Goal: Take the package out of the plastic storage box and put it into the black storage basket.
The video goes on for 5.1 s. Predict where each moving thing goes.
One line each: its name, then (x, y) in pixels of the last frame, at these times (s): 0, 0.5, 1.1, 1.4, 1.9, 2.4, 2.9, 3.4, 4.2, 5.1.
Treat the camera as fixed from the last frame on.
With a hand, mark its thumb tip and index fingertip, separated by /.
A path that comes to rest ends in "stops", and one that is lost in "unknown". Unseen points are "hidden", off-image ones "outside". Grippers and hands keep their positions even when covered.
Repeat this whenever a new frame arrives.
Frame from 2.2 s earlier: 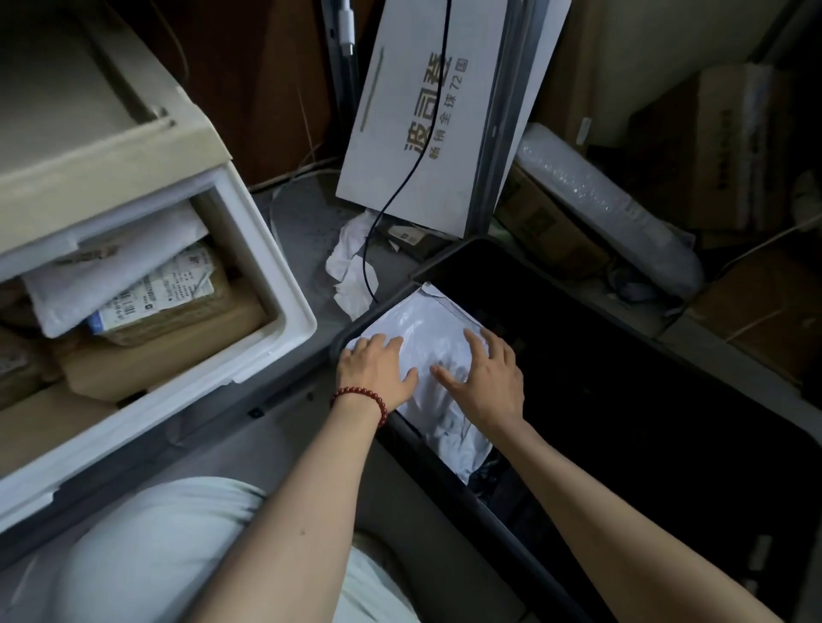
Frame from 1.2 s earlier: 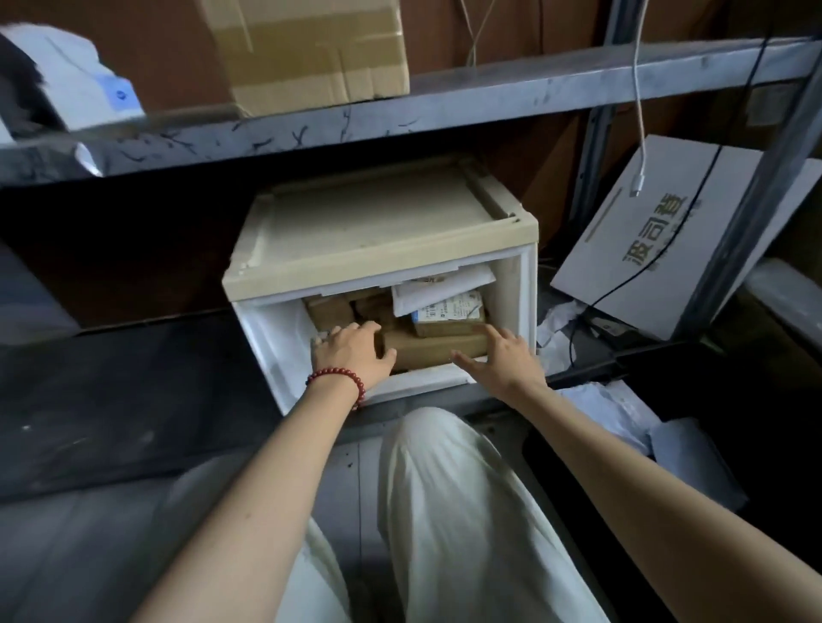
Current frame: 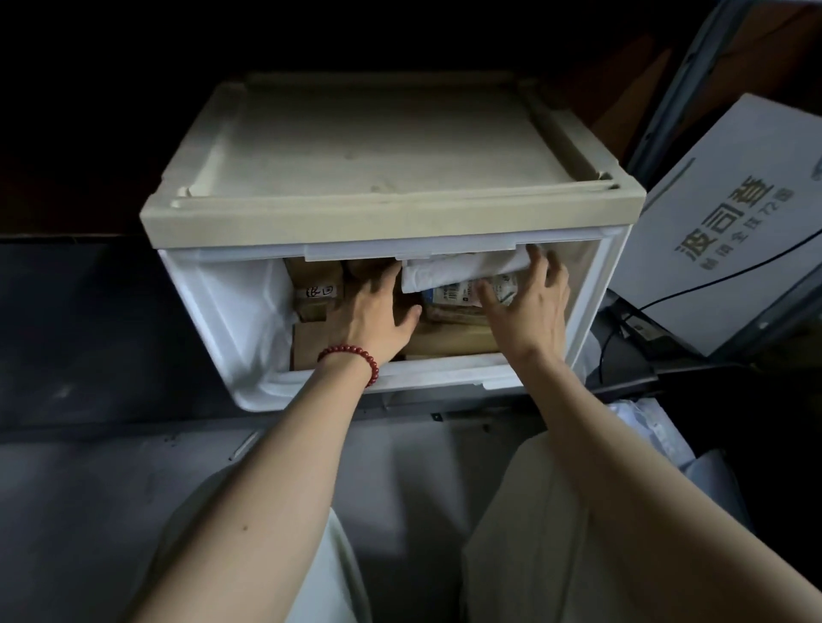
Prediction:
white padded mailer: (462, 268) (461, 277) (450, 298) (444, 326) (409, 370) (375, 369) (365, 395) (353, 391) (484, 375) (655, 455)
left hand: (416, 302)/(396, 260) (445, 264)/(417, 293) (450, 339)/(385, 297) (439, 390)/(377, 334) (398, 435)/(340, 349) (416, 441)/(339, 350) (429, 415)/(376, 368) (346, 395)/(288, 341) (472, 353)/(400, 363) (684, 443)/(558, 389)
right hand: (482, 277)/(535, 237) (484, 268)/(524, 267) (461, 302)/(512, 290) (451, 343)/(500, 334) (422, 392)/(439, 378) (402, 371)/(400, 354) (409, 372)/(360, 394) (386, 418)/(421, 377) (509, 345)/(546, 337) (737, 467)/(761, 444)

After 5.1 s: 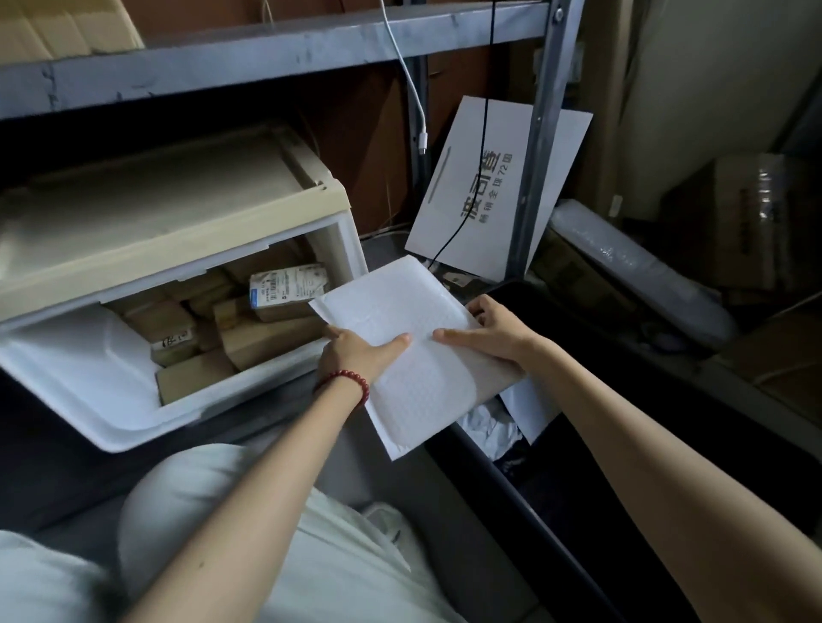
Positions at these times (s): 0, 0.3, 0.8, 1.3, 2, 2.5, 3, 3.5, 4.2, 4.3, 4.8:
white padded mailer: (414, 351) (497, 358) (605, 448) (660, 498) (632, 504) (632, 504) (632, 504) (632, 504) hidden hidden hidden
flat grey mailer: (532, 405) (532, 405) (532, 405) (532, 405) (532, 405) (537, 381) (574, 390) (637, 464) (600, 455) (600, 455) hidden
crumpled pale blue poly mailer: (446, 358) (446, 358) (446, 358) (446, 358) (446, 358) (446, 358) (468, 374) (466, 366) stops
left hand: (407, 332)/(340, 333) (498, 356)/(432, 314) (591, 447)/(562, 373) (641, 487)/(629, 432) (530, 405)/(528, 368) (524, 380)/(513, 360) (539, 396)/(535, 365) (564, 410)/(560, 383) (292, 331)/(279, 320) (248, 340)/(234, 328) (221, 325)/(200, 307)
right hand: (432, 333)/(461, 317) (515, 350)/(549, 334) (609, 450)/(687, 456) (640, 492)/(740, 514) (555, 422)/(584, 428) (536, 404)/(572, 412) (570, 419)/(613, 425) (614, 456)/(647, 453) (337, 330)/(362, 311) (297, 331)/(328, 307) (269, 320)/(301, 278)

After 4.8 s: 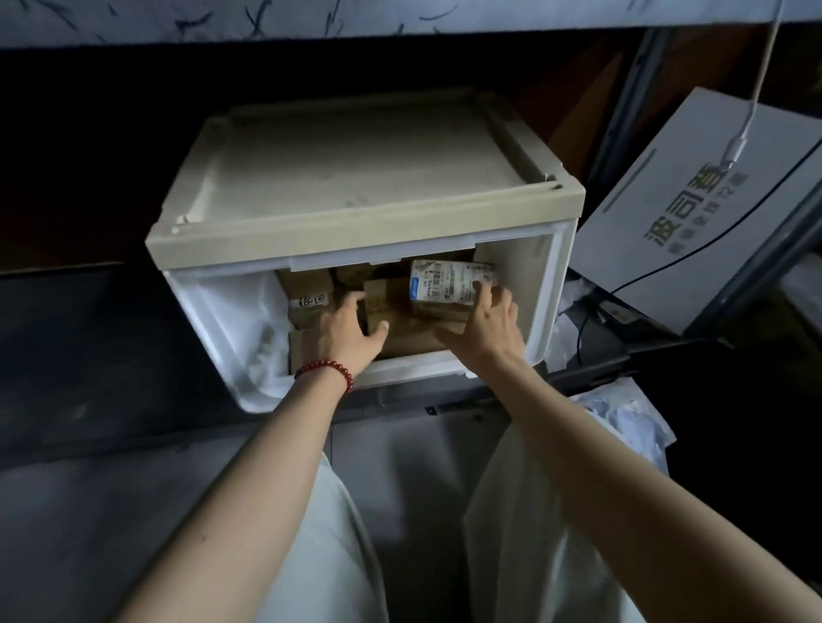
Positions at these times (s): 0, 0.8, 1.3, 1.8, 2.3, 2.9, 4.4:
small taped box with blue-marked label: (451, 285) (442, 293) (398, 306) (367, 331) (350, 331) (368, 340) (469, 372)
left hand: (385, 317)/(364, 288) (434, 318)/(406, 266) (390, 335)/(344, 273) (361, 352)/(322, 294) (354, 321)/(312, 287) (360, 324)/(331, 308) (455, 365)/(431, 325)
right hand: (434, 323)/(478, 283) (433, 320)/(492, 291) (398, 341)/(432, 331) (393, 357)/(434, 307) (373, 362)/(389, 323) (397, 321)/(397, 340) (481, 382)/(485, 359)

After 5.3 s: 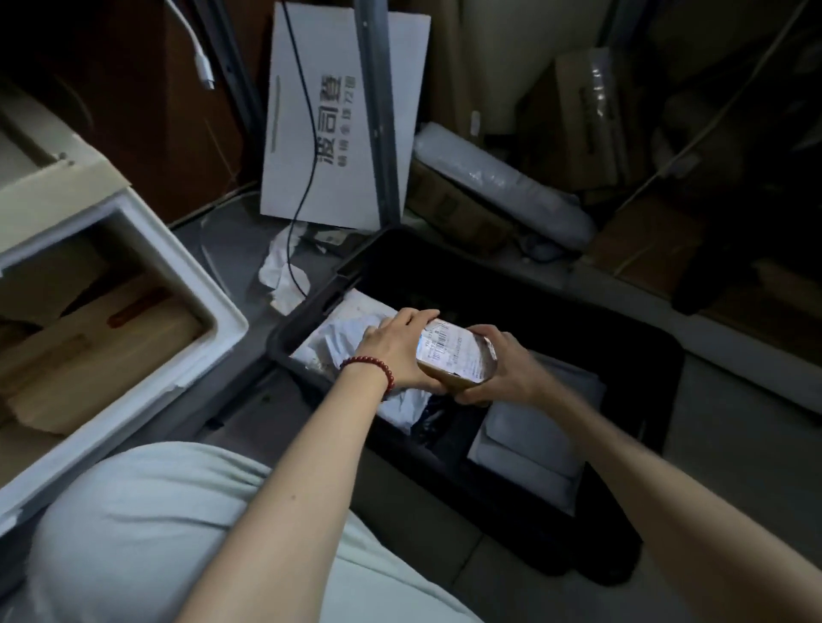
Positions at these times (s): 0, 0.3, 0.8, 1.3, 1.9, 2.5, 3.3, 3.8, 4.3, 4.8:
small taped box with blue-marked label: (455, 355) (502, 399) (526, 471) (534, 491) (522, 500) stops
long cardboard box with red print: (100, 356) (100, 356) (100, 356) (100, 356) (100, 356) (100, 356) (100, 356) (102, 345) (68, 350) outside
left hand: (450, 386)/(436, 307) (486, 437)/(484, 365) (513, 512)/(508, 448) (520, 495)/(525, 457) (429, 357)/(416, 341) outside outside (69, 351)/outside (23, 356)/outside outside
right hand: (457, 397)/(466, 327) (491, 450)/(509, 386) (523, 514)/(538, 462) (533, 503)/(538, 467) (456, 367)/(468, 345) (21, 374)/(56, 324) (80, 346)/(134, 294) (101, 336)/(174, 292) (76, 345)/(142, 294) outside/(83, 297)

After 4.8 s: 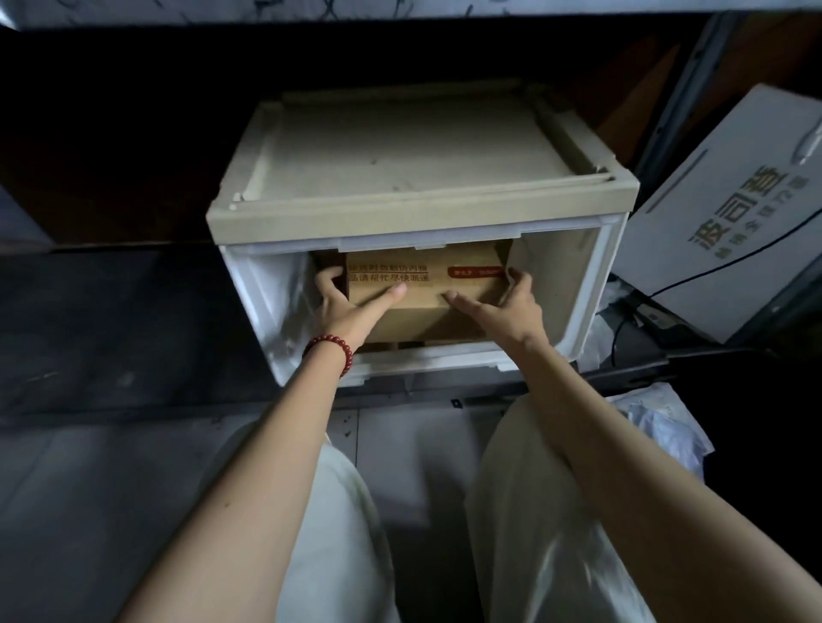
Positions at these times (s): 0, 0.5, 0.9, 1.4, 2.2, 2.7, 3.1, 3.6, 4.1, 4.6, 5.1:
long cardboard box with red print: (426, 290) (411, 307) (407, 321) (406, 318) (445, 337) (595, 387) (770, 483) outside outside outside outside
left hand: (403, 285)/(343, 268) (373, 305)/(318, 287) (360, 301)/(311, 285) (353, 276)/(315, 257) (410, 309)/(361, 302) (570, 360)/(495, 324) (735, 425)/(652, 382) outside outside outside outside/(799, 463)
right hand: (447, 290)/(507, 268) (448, 299)/(494, 294) (442, 298)/(468, 310) (450, 293)/(483, 306) (504, 331)/(516, 326) (670, 404)/(667, 377) outside/(815, 499) outside outside outside outside

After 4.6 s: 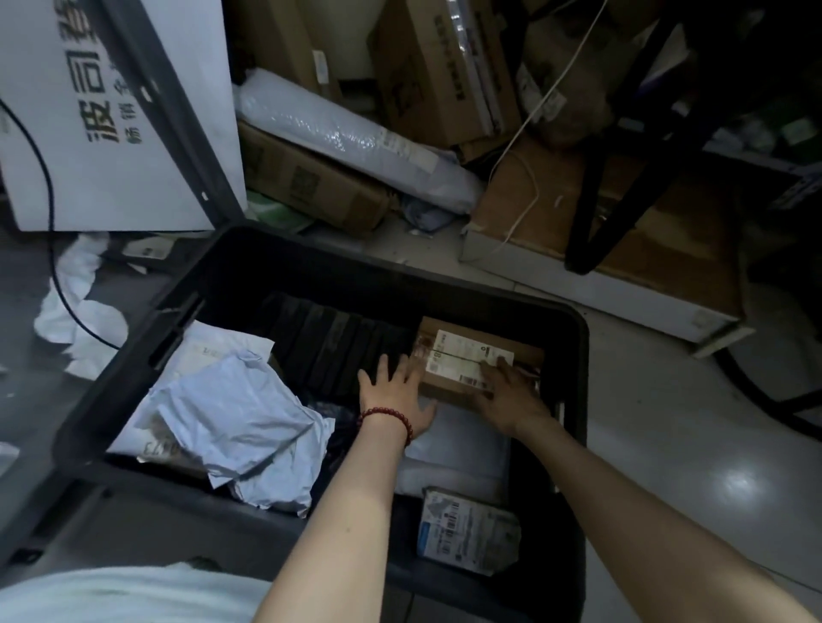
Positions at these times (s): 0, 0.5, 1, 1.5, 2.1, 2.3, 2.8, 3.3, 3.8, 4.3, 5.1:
long cardboard box with red print: (475, 364) (499, 388) hidden hidden hidden hidden hidden hidden hidden hidden hidden
left hand: (432, 396)/(417, 352) (297, 345)/(273, 340) outside unknown
right hand: (471, 386)/(484, 360) (340, 331)/(356, 305) outside outside outside outside outside outside outside outside outside

